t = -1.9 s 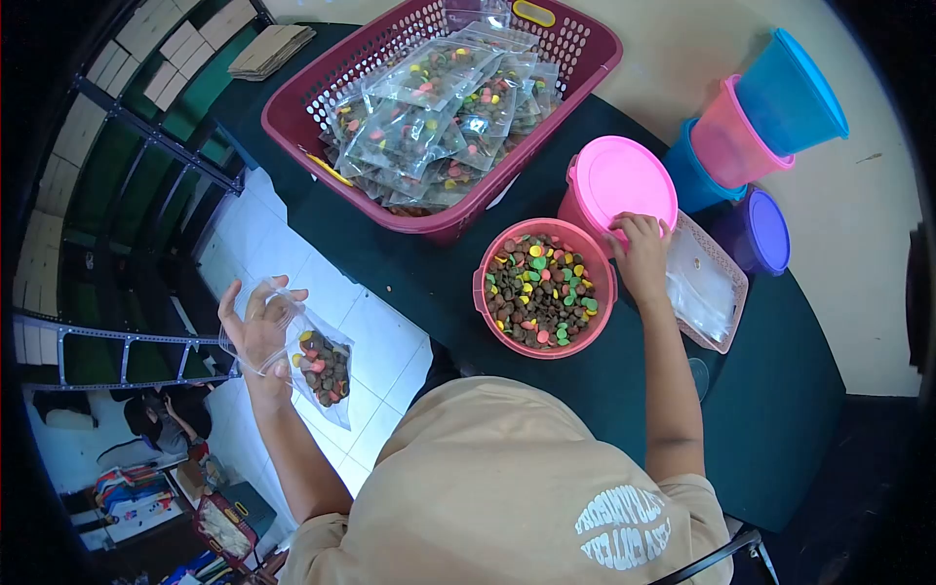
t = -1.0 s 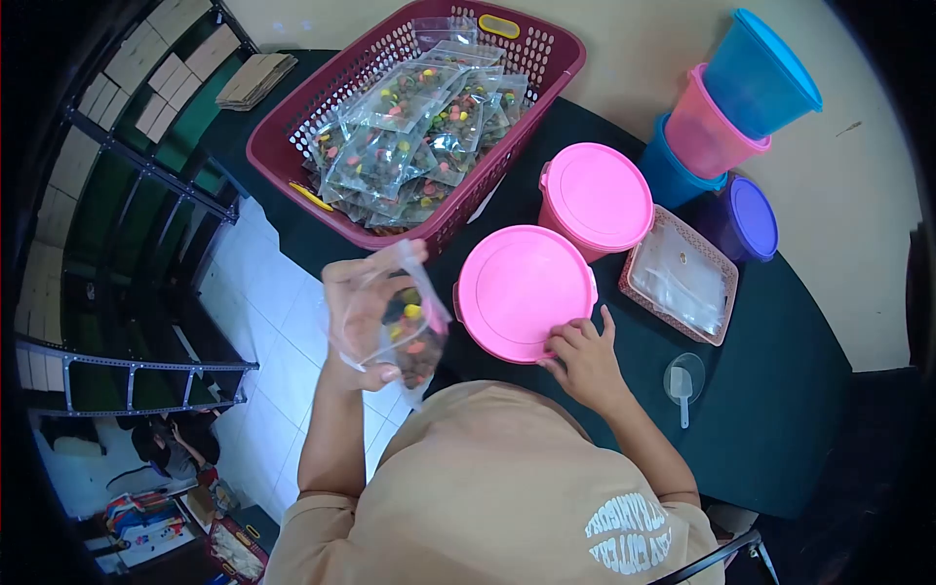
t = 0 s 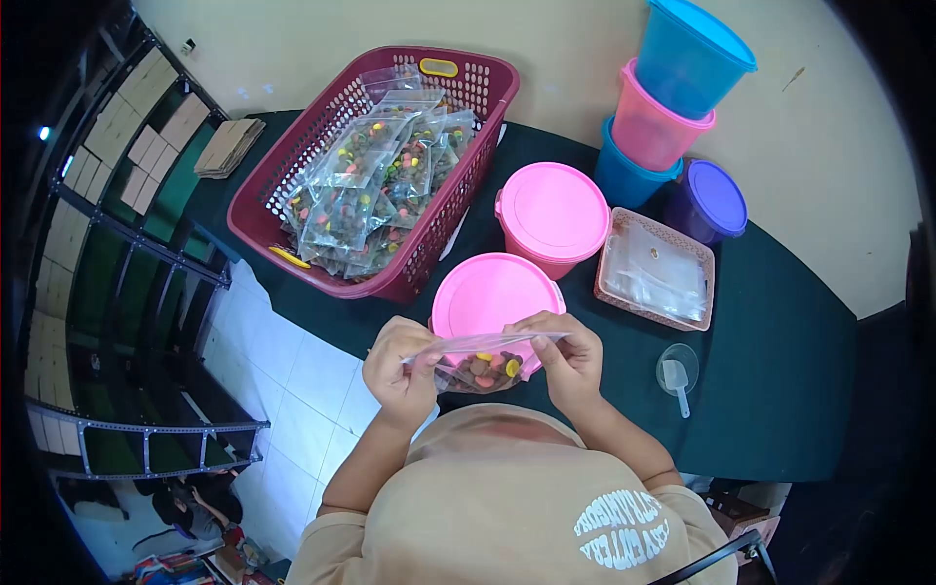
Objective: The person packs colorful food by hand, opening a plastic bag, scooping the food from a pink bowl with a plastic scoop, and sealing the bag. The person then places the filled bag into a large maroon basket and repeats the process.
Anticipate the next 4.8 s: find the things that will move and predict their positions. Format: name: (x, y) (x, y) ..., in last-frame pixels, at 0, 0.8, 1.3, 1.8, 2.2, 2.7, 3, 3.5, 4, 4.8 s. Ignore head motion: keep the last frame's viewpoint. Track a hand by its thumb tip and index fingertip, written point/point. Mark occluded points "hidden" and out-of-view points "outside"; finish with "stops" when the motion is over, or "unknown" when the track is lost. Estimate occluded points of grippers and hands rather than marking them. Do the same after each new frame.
clear zip bag of colorful food: (481, 363) (497, 365) (502, 373) (512, 379) (528, 391) (516, 389) (522, 380) (350, 360) (212, 282) (299, 101)
left hand: (442, 348)/(434, 347) (484, 362)/(475, 356) (491, 371)/(482, 366) (499, 366)/(493, 361) (505, 375)/(501, 375) (471, 372)/(465, 374) (423, 362)/(417, 332) (429, 347)/(435, 331) (281, 272)/(286, 270) (336, 126)/(337, 100)
right hand: (531, 341)/(520, 332) (519, 359)/(522, 357) (511, 369)/(509, 360) (507, 374)/(504, 359) (517, 377)/(518, 368) (557, 350)/(555, 349) (572, 355)/(579, 350) (465, 337)/(459, 312) (377, 307)/(373, 304) (370, 123)/(380, 124)

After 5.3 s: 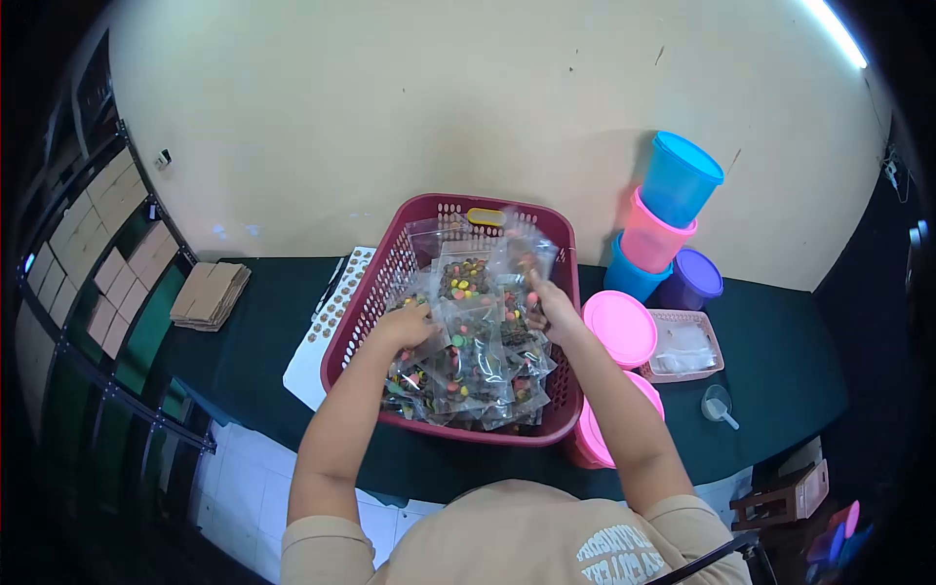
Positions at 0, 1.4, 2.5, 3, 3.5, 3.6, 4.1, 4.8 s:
round pink lid: (620, 418) (620, 418) (620, 418) (620, 418) (620, 418) (620, 418) (618, 418) (638, 326)
clear zip bag of colorful food: (522, 273) (493, 299) (503, 312) (502, 329) stops
left hand: (441, 329)/(429, 317) (434, 294)/(419, 274) (443, 340)/(450, 306) (612, 501)/(640, 498) (635, 428)/(634, 402) (635, 435)/(629, 405) (629, 469)/(629, 461) (682, 418)/(688, 398)
right hand: (534, 269)/(528, 282) (492, 304)/(499, 286) (504, 322)/(511, 280) (661, 430)/(667, 419) (684, 398)/(686, 387) (685, 398)/(688, 387) (667, 446)/(661, 435) (669, 362)/(667, 357)

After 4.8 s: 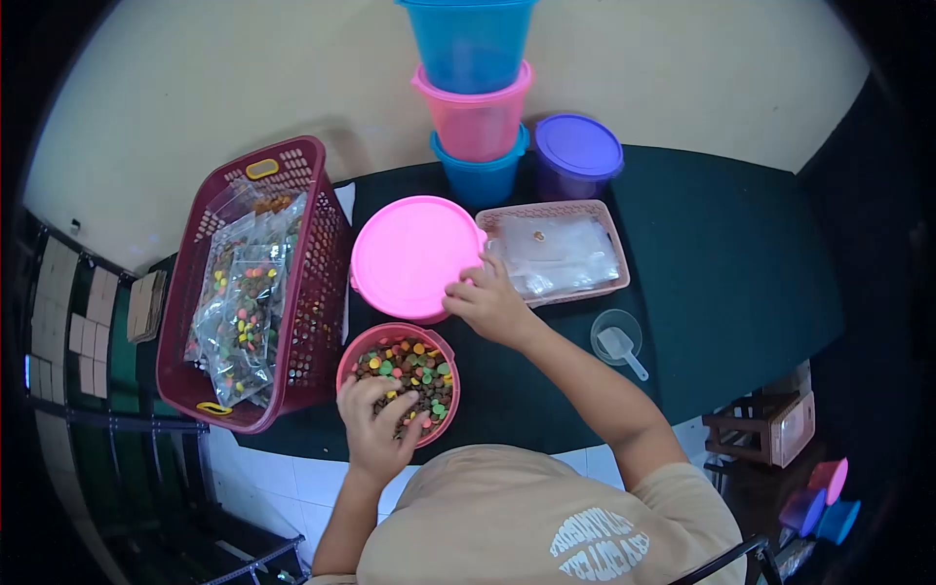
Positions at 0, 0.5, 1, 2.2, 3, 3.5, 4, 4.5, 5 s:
clear zip bag: hidden hidden (421, 369) (288, 443) (290, 429) (303, 450) (331, 454) (388, 450) (311, 506)
left hand: (421, 419)/(410, 399) (382, 426)/(378, 418) (415, 478)/(329, 403) (283, 491)/(300, 483) (306, 490)/(298, 483) (297, 481)/(291, 479) (349, 526)/(314, 495) (448, 504)/(436, 495) (373, 521)/(278, 509)
right hand: (457, 309)/(450, 303) (542, 315)/(541, 298) (480, 416)/(480, 421) (294, 495)/(301, 486) (315, 493)/(314, 491) (350, 478)/(349, 460) (369, 475)/(358, 450) (429, 468)/(418, 431) (619, 347)/(642, 318)

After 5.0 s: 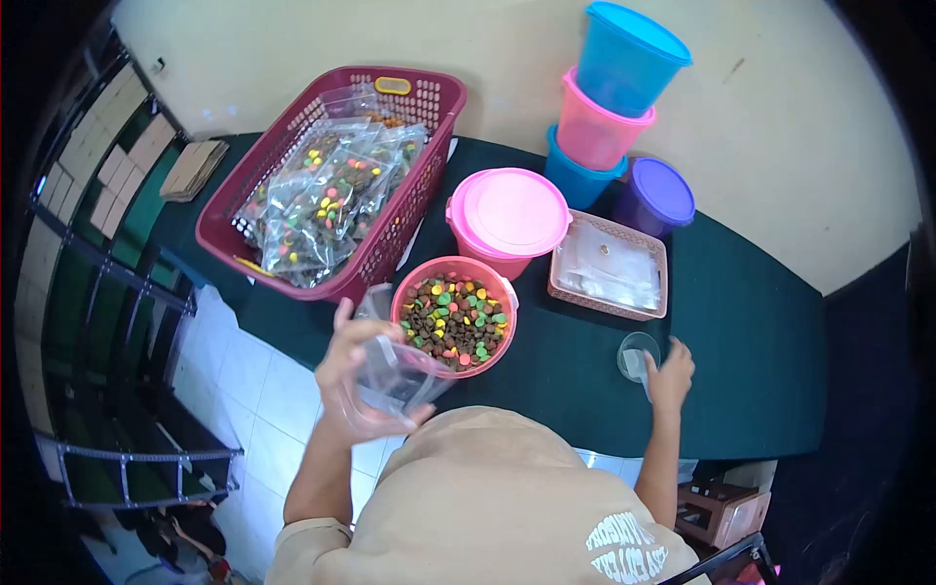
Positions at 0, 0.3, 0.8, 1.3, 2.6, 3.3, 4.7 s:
clear zip bag: (389, 366) (386, 365) (364, 360) (365, 333) (416, 330) (433, 337) (402, 329)
translucent plastic scoop: (638, 367) (637, 369) (540, 336) (464, 273) (492, 324) (495, 315) (456, 315)
pink bowl of colorful food: (453, 316) (453, 316) (453, 316) (453, 316) (487, 302) (496, 304) (470, 311)
left hand: (432, 410)/(366, 348) (406, 383)/(381, 328) (388, 377)/(358, 318) (382, 347)/(383, 290) (404, 361)/(443, 310) (432, 372)/(452, 310) (423, 364)/(423, 283)
right hand: (650, 357)/(676, 339) (634, 381)/(644, 384) (557, 354)/(564, 344) (487, 290)/(481, 278) (511, 340)/(511, 334) (506, 327)/(515, 330) (470, 306)/(489, 312)

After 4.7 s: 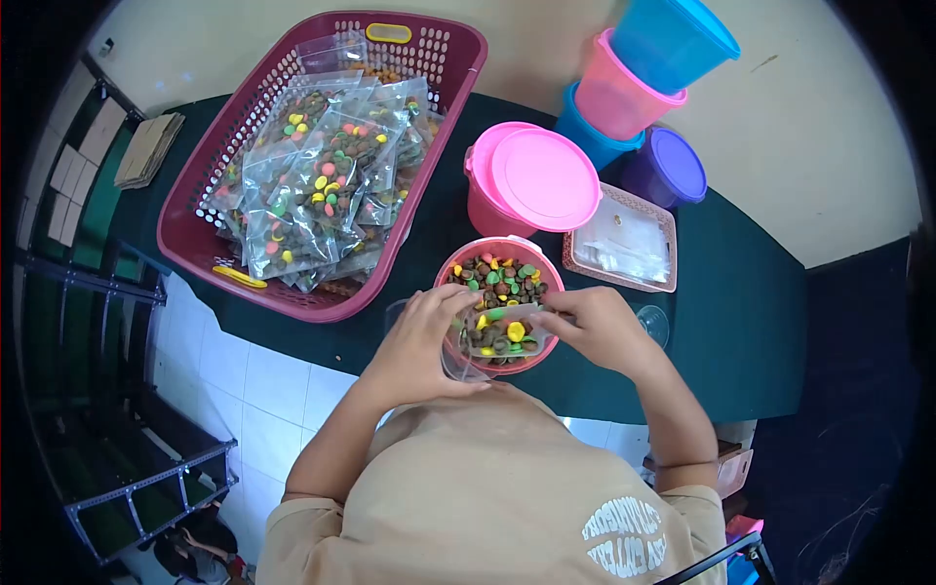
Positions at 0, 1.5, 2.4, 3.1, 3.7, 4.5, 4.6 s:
clear zip bag: (453, 348) (418, 335) (445, 337) (455, 327) (540, 358) (401, 370) (418, 364)
translucent plastic scoop: (512, 325) (516, 283) (514, 317) (540, 310) (597, 312) (542, 316) (534, 320)
left hand: (479, 383)/(477, 294) (443, 361)/(422, 306) (468, 374)/(461, 306) (474, 363)/(461, 282) (487, 343)/(601, 271) (440, 335)/(409, 298) (444, 329)/(421, 295)
right hand: (537, 321)/(551, 322) (535, 314)/(538, 308) (543, 327)/(546, 326) (592, 299)/(599, 301) (639, 272)/(676, 240) (571, 321)/(579, 318) (560, 335)/(568, 331)

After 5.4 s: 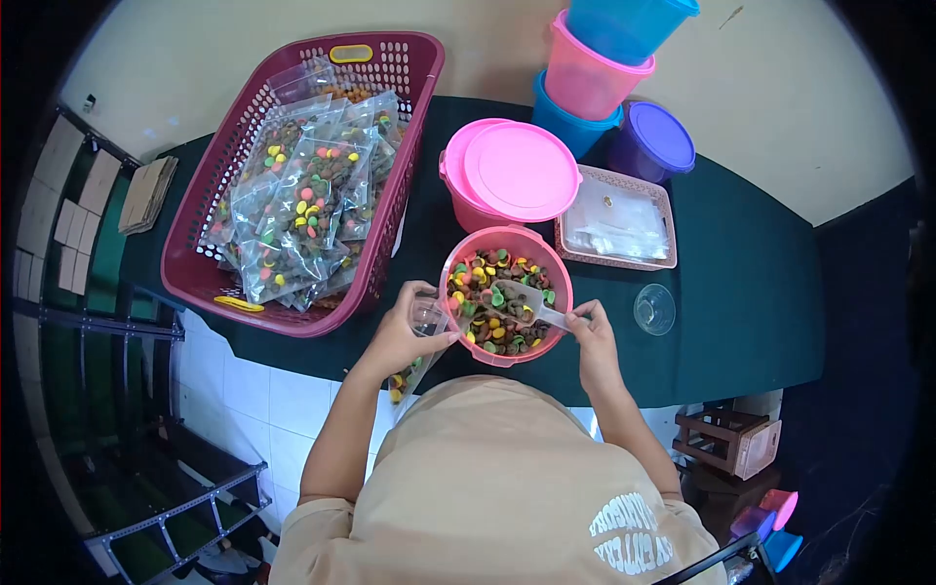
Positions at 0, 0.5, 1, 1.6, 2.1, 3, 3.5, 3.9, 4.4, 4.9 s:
round pink lid: (521, 171) (521, 171) (521, 171) (521, 171) (525, 170) (495, 297) stops
clear zip bag: (417, 344) (452, 335) (429, 391) (453, 409) (366, 415) (362, 383) (418, 401) (530, 382) (605, 380) (621, 390)
translucent plastic scoop: (526, 303) (504, 315) (681, 288) (660, 324) stops
left hand: (456, 339)/(431, 289) (480, 364)/(456, 291) (358, 448)/(360, 314) (427, 481)/(367, 359) (392, 462)/(318, 366) (372, 431)/(358, 328) (409, 468)/(448, 359) (497, 377)/(486, 350) (573, 375)/(568, 370) (607, 393)/(602, 393)
right hand: (568, 315)/(572, 315) (555, 301)/(561, 297) (716, 305)/(721, 303) (682, 328)/(690, 326) (562, 225)/(559, 205) (548, 337)/(550, 323) (456, 429)/(457, 350) (581, 371)/(592, 363) (640, 363)/(641, 359) (638, 381)/(641, 375)

